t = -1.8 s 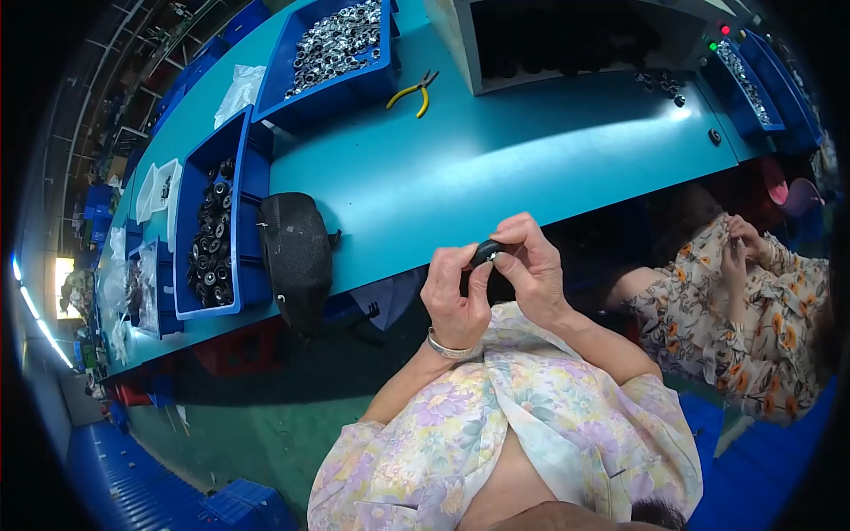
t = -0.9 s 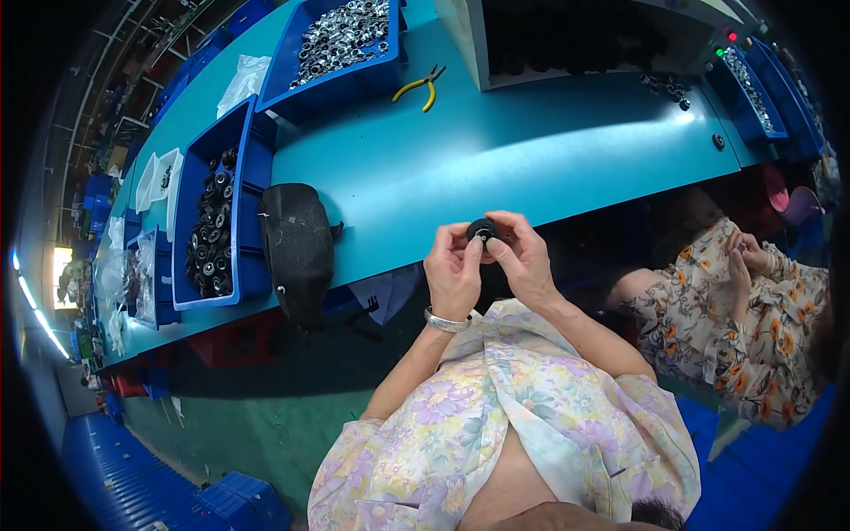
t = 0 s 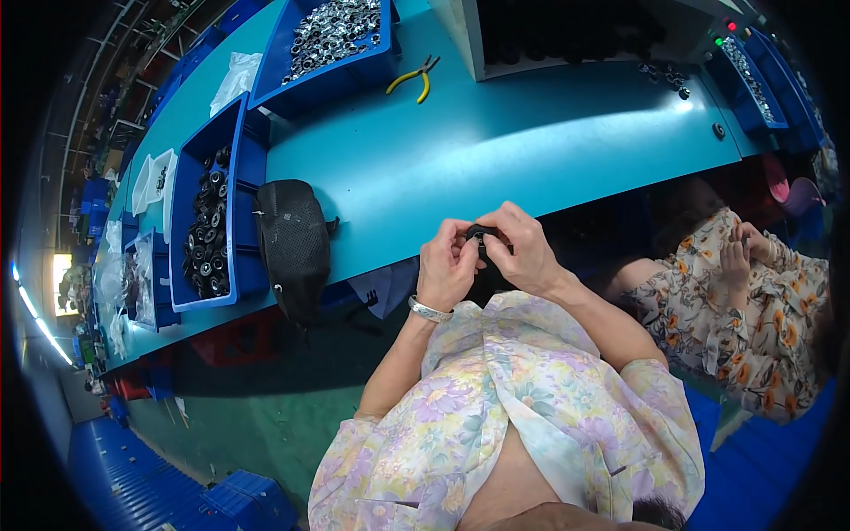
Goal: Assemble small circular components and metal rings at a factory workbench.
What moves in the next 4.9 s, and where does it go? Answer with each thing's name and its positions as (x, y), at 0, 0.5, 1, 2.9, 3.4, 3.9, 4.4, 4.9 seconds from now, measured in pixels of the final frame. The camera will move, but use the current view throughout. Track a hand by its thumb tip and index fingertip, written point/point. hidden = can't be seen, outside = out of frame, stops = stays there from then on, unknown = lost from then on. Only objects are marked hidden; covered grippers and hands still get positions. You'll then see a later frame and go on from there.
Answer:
left hand: (477, 242)/(474, 234) (474, 231)/(470, 217) (484, 235)/(481, 222) (477, 240)/(476, 235) (469, 243)/(484, 238) (465, 247)/(477, 236) (481, 252)/(467, 226) (493, 263)/(478, 225)
right hand: (491, 237)/(482, 225) (495, 237)/(487, 215) (499, 241)/(495, 221) (485, 259)/(486, 220) (479, 266)/(483, 220) (474, 270)/(479, 225) (484, 258)/(479, 223) (506, 240)/(486, 244)

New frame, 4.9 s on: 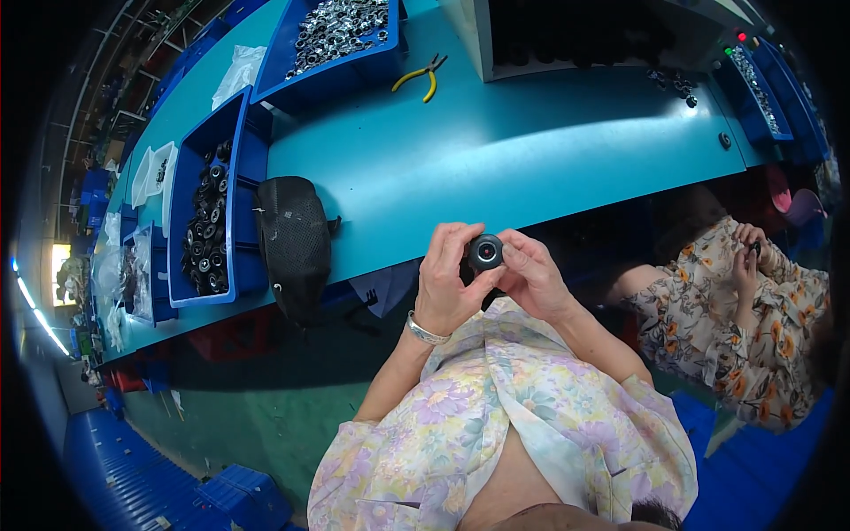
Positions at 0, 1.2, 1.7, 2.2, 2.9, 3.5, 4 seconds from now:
black toy wheel with chrome hub: (486, 252) (486, 254) (489, 256) (493, 254) (490, 256) (487, 265) (487, 271)
left hand: (496, 268)/(482, 230) (494, 269)/(478, 234) (472, 262)/(495, 244) (468, 255)/(496, 248) (476, 257)/(483, 257) (474, 253)/(482, 267) (474, 253)/(480, 271)
right hand: (510, 246)/(490, 249) (507, 242)/(491, 246) (483, 279)/(491, 230) (484, 282)/(492, 239) (502, 251)/(493, 244) (497, 262)/(484, 254) (495, 265)/(485, 263)

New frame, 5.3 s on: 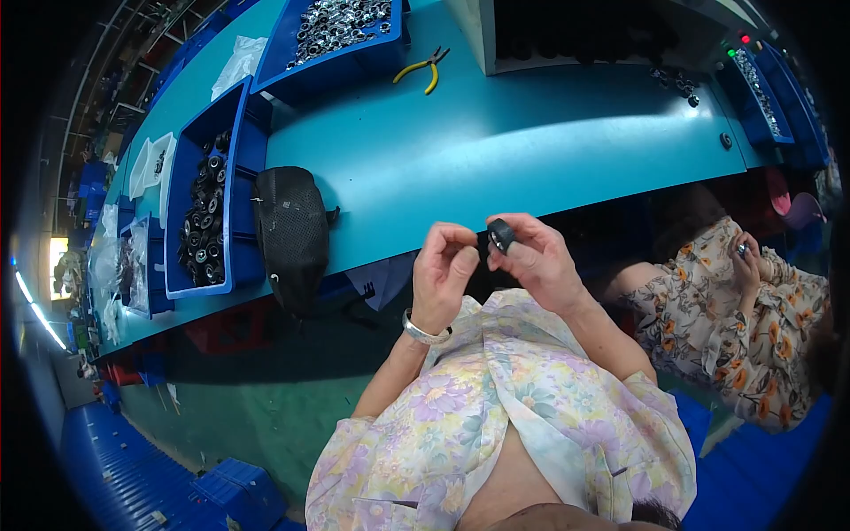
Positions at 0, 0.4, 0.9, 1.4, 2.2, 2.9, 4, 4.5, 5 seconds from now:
black toy wheel with chrome hub: (501, 236) (496, 244) (490, 254) (475, 247) hidden hidden hidden hidden hidden
left hand: (476, 250)/(472, 239) (504, 266)/(489, 226) (498, 267)/(483, 238) (484, 258)/(466, 232) (441, 213)/(435, 192) (486, 157)/(484, 142) (485, 159)/(483, 148) (476, 145)/(476, 136) (485, 144)/(486, 143)
right hand: (511, 251)/(492, 225) (523, 239)/(485, 239) (512, 239)/(501, 248) (512, 234)/(497, 240) (517, 247)/(515, 252) (567, 63)/(567, 60) outside (544, 43)/(542, 45) (498, 136)/(493, 128)

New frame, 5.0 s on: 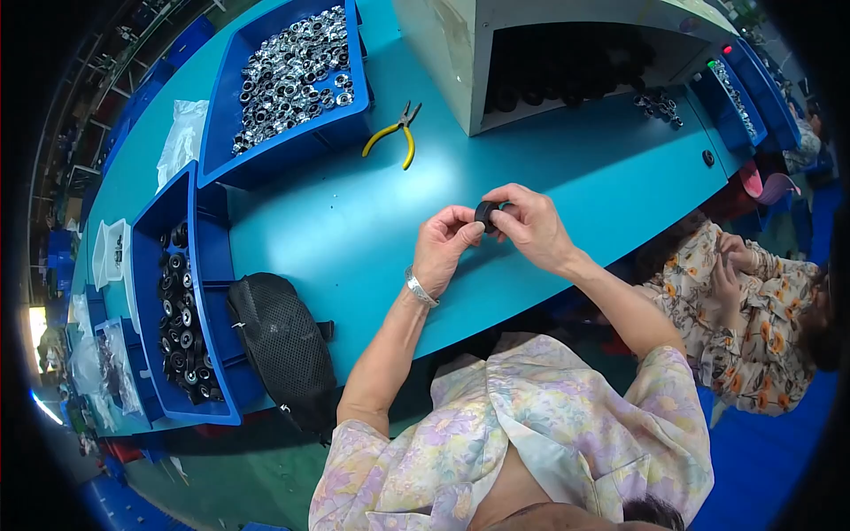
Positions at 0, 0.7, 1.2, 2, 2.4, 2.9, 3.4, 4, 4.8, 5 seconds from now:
black rubber tire: (487, 216) (480, 216) (488, 217) (485, 226) (460, 200) (435, 184) (439, 188) (437, 193) (452, 204) (457, 206)
left hand: (483, 226)/(481, 222) (487, 233)/(472, 225) (485, 227)/(476, 218) (485, 233)/(480, 233) (463, 206)/(460, 208) (438, 190)/(437, 193) (446, 198)/(440, 200) (440, 200)/(438, 202) (441, 202)/(448, 205) (447, 205)/(452, 209)
right hand: (496, 214)/(489, 203) (498, 212)/(490, 218) (507, 210)/(496, 220) (498, 223)/(492, 219) (490, 205)/(485, 191) (314, 85)/(311, 85) (330, 98)/(319, 100) (312, 89)/(307, 84) (499, 191)/(496, 194) (485, 209)/(494, 204)

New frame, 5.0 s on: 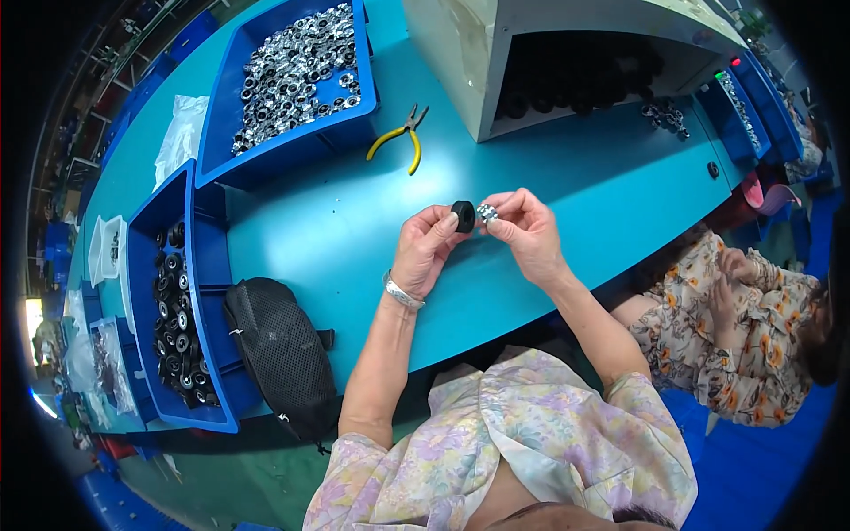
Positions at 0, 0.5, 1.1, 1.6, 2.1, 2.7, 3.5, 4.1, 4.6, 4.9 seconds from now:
black rubber tire: (462, 216) (465, 220) (467, 220) (461, 226) (454, 223) (448, 213) (479, 327) (501, 369) (494, 367) (493, 373)
chrome wheel hub: (487, 214) (476, 219) (469, 225) (461, 229) (453, 226) (448, 214) (481, 303) (505, 371) (495, 369) (495, 374)
left hand: (452, 216)/(456, 219) (454, 218)/(459, 217) (464, 229)/(460, 214) (456, 234)/(456, 217) (443, 223)/(444, 211) (445, 216)/(443, 203) (478, 324)/(475, 317) (496, 367)/(497, 357) (482, 368)/(486, 358) (482, 377)/(487, 364)
right hand: (491, 221)/(500, 216) (478, 229)/(485, 219) (478, 227)/(478, 207) (475, 229)/(474, 218) (462, 218)/(465, 215) (462, 224)/(459, 203) (496, 335)/(492, 319) (519, 370)/(516, 362) (506, 372)/(493, 353) (502, 373)/(489, 358)

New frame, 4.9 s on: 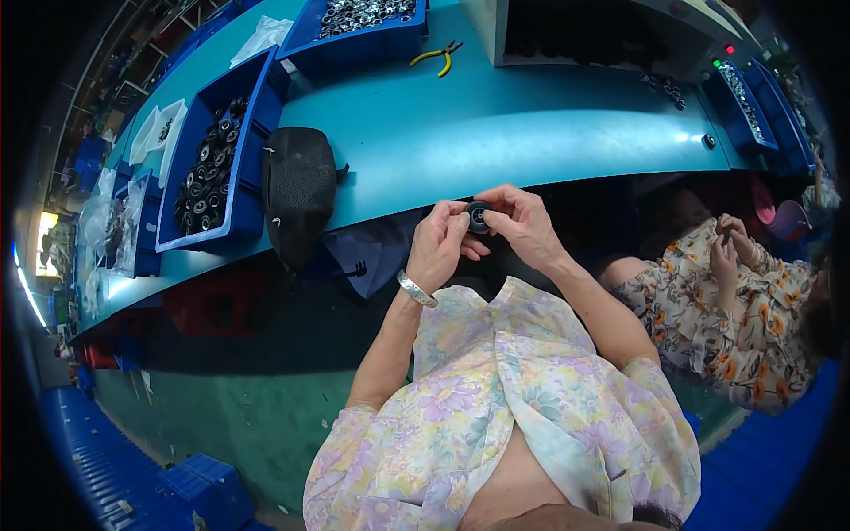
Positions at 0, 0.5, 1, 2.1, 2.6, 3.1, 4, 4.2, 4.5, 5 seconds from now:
black rubber tire: (478, 216) (456, 219) (434, 217) (441, 202) (449, 184) (455, 178) (481, 178) (481, 187) (470, 195) (465, 188)
chrome wheel hub: (479, 218) (456, 219) (434, 217) (441, 202) (449, 184) (455, 178) (481, 178) (484, 187) (477, 187) (465, 188)
left hand: (466, 213)/(474, 211) (439, 215)/(456, 215) (412, 213)/(440, 206) (418, 193)/(441, 188) (427, 172)/(447, 168) (435, 170)/(455, 167) (491, 199)/(477, 159) (489, 202)/(478, 167) (485, 207)/(472, 176) (481, 204)/(457, 176)
right hand: (486, 215)/(477, 202) (459, 235)/(456, 201) (430, 238)/(430, 203) (434, 232)/(437, 194) (437, 207)/(445, 173) (449, 196)/(454, 162) (506, 173)/(470, 169) (491, 176)/(474, 182) (474, 180)/(467, 189) (487, 172)/(462, 178)

